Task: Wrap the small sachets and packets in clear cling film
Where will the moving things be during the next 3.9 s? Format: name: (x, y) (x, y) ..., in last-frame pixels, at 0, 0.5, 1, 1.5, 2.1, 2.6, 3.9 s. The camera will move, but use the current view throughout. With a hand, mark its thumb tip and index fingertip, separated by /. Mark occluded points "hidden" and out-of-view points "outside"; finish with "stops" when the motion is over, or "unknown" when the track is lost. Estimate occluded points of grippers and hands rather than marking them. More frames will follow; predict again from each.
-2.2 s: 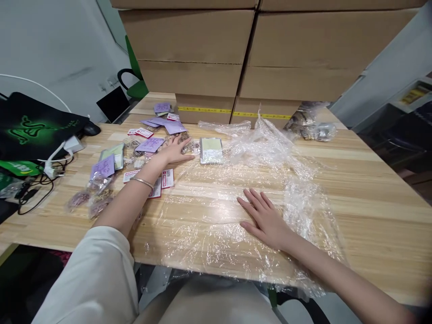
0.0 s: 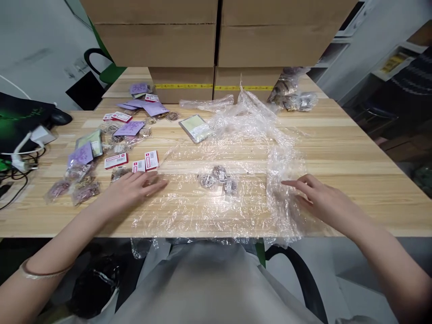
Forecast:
clear cling film sheet: (213, 193) (215, 195) (218, 175) (219, 172) (223, 171) (219, 169) (214, 163)
small clear packet of silvery trinkets: (218, 180) (218, 180) (218, 180) (218, 180) (218, 180) (218, 180) (218, 161)
left hand: (145, 188)/(164, 182) (152, 197)/(164, 188) (154, 178)/(156, 183) (158, 161)/(158, 175) (176, 181)/(171, 167) (168, 188)/(181, 178) (175, 172)/(177, 156)
right hand: (296, 195)/(282, 184) (291, 209)/(274, 202) (291, 186)/(284, 187) (280, 163)/(278, 175) (280, 161)/(285, 170) (272, 188)/(259, 176) (254, 162)/(249, 145)

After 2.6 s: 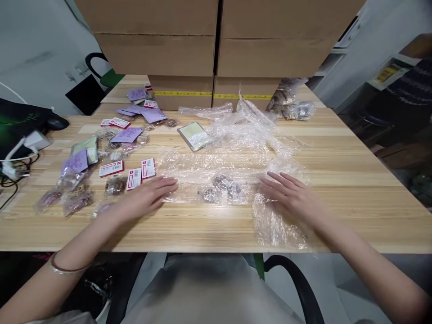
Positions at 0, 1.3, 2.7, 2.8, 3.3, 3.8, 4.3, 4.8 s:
clear cling film sheet: (217, 182) (212, 174) (215, 170) (216, 171) (201, 169) (193, 169) (189, 170) (193, 169)
small clear packet of silvery trinkets: (221, 189) (216, 173) (224, 170) (225, 170) (217, 171) (213, 176) (203, 171) (202, 171)
left hand: (164, 198)/(178, 188) (172, 182)/(174, 166) (225, 179)/(229, 163) (226, 178)/(230, 163) (227, 182)/(226, 174) (221, 181)/(223, 172) (185, 186)/(188, 188) (187, 168)/(191, 170)
right hand: (271, 200)/(258, 188) (253, 173)/(248, 155) (248, 175)/(233, 160) (246, 169)/(235, 161) (226, 170)/(221, 156) (220, 173)/(211, 159) (212, 185)/(203, 174) (212, 183)/(205, 176)

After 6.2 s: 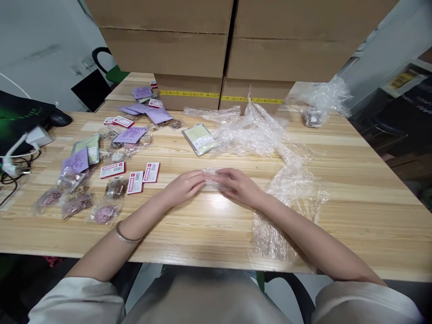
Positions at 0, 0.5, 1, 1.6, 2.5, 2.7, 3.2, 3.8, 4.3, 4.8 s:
clear cling film sheet: (211, 178) (221, 183) (264, 136) (295, 102) hidden hidden hidden hidden hidden hidden
small clear packet of silvery trinkets: (211, 179) (221, 183) (264, 136) (295, 102) hidden hidden hidden hidden hidden hidden
clear cling film sheet: (265, 131) (265, 131) (265, 131) (259, 132) (273, 112) (235, 162) (211, 200) (220, 208) (215, 206) (207, 211)
left hand: (206, 183)/(213, 181) (214, 191)/(216, 185) (208, 167)/(210, 172) (212, 177)/(213, 181) (243, 173)/(252, 175) (205, 151)/(215, 159) (182, 164)/(178, 174) (183, 173)/(177, 178) (174, 174)/(162, 186) (148, 168)/(150, 167)
right hand: (221, 189)/(211, 180) (233, 187)/(227, 182) unknown

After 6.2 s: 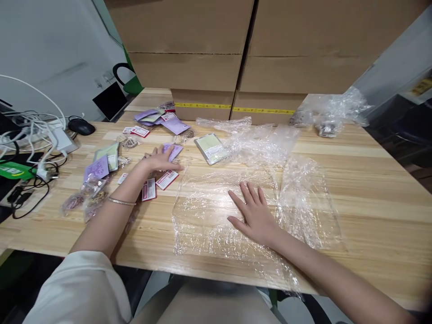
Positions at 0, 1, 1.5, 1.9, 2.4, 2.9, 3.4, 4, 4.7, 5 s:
clear cling film sheet: (226, 216) (226, 216) (226, 216) (226, 216) (226, 216) (226, 216) (226, 216) (226, 216) (232, 210) (234, 206)
purple patterned sachet: (170, 152) (185, 158) (250, 206) (241, 218) (236, 209) (237, 206) (243, 205) (239, 202) stops
small clear packet with pink item: hidden hidden (164, 174) (164, 174) (159, 175) (193, 177) (243, 217) (243, 214) stops
left hand: (182, 167)/(172, 146) (179, 163)/(184, 153) (230, 208)/(246, 194) (221, 222)/(231, 189) (173, 172)/(158, 165) (202, 180)/(210, 165) (247, 229)/(255, 207) (230, 210)/(242, 199) (177, 225)/(197, 217) (183, 231)/(201, 219)
right hand: (228, 218)/(228, 191) (229, 216)/(229, 191) (260, 202)/(262, 179) (253, 222)/(239, 215) (257, 223)/(236, 208) (254, 224)/(250, 211) (257, 255)/(251, 239) (244, 230)/(238, 225) (284, 260)/(261, 246) (279, 229)/(272, 233)

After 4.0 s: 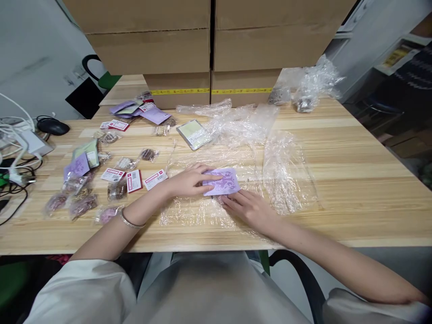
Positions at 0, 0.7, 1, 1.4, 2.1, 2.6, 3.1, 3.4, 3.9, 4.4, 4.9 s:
clear cling film sheet: (215, 187) (211, 186) (212, 182) (211, 179) (211, 176) (210, 179) (211, 178) (212, 179) (211, 176) (214, 175) (214, 176)
purple patterned sachet: (221, 181) (222, 180) (222, 180) (222, 180) (222, 180) (223, 169) (231, 154) (199, 152) (126, 160) stops
small clear packet with pink item: (225, 191) (226, 189) (226, 189) (226, 189) (226, 189) (226, 189) (226, 189) (226, 189) (226, 189) (229, 182) (229, 181)
left hand: (213, 189)/(224, 178) (164, 210)/(182, 200) (170, 214)/(187, 201) (177, 196)/(182, 196) (182, 185)/(183, 177) (217, 205)/(224, 186) (218, 197)/(220, 177) (218, 197)/(221, 182) (177, 197)/(195, 189) (178, 180)/(180, 184) (187, 190)/(193, 181)
right hand: (227, 205)/(222, 202) (263, 226)/(243, 217) (258, 199)/(253, 204) (239, 188)/(236, 185) (238, 169)/(241, 169) (226, 175)/(234, 167) (236, 152)/(240, 151) (207, 144)/(205, 143) (242, 204)/(223, 191) (254, 172)/(248, 182) (248, 187)/(237, 171)

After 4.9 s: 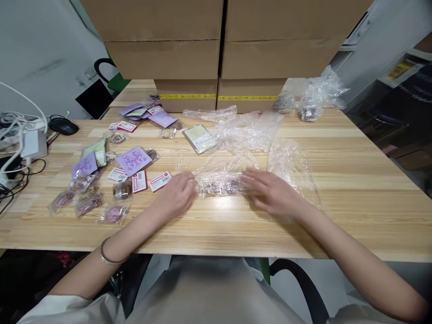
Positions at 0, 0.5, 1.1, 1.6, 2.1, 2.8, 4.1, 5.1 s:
clear cling film sheet: (220, 180) (221, 177) (221, 176) (209, 174) (213, 165) (224, 177) (307, 96) (282, 103)
small clear packet with pink item: (233, 185) (232, 176) hidden hidden hidden (224, 179) hidden hidden
crumpled cling film sheet: (292, 174) (292, 174) (292, 174) (292, 174) (292, 174) (292, 174) (292, 174) (237, 187)
left hand: (192, 192)/(198, 183) (192, 175)/(195, 179) (237, 198)/(237, 178) (220, 191)/(227, 186) (213, 176)/(213, 173) (229, 188)/(223, 175) (224, 173)/(221, 167) (226, 174)/(225, 173)
right hand: (252, 192)/(241, 176) (252, 175)/(248, 174) (247, 169)/(259, 169) (225, 186)/(216, 172) (237, 177)/(231, 166) (238, 183)/(237, 177) (296, 101)/(305, 101) (231, 175)/(231, 160)

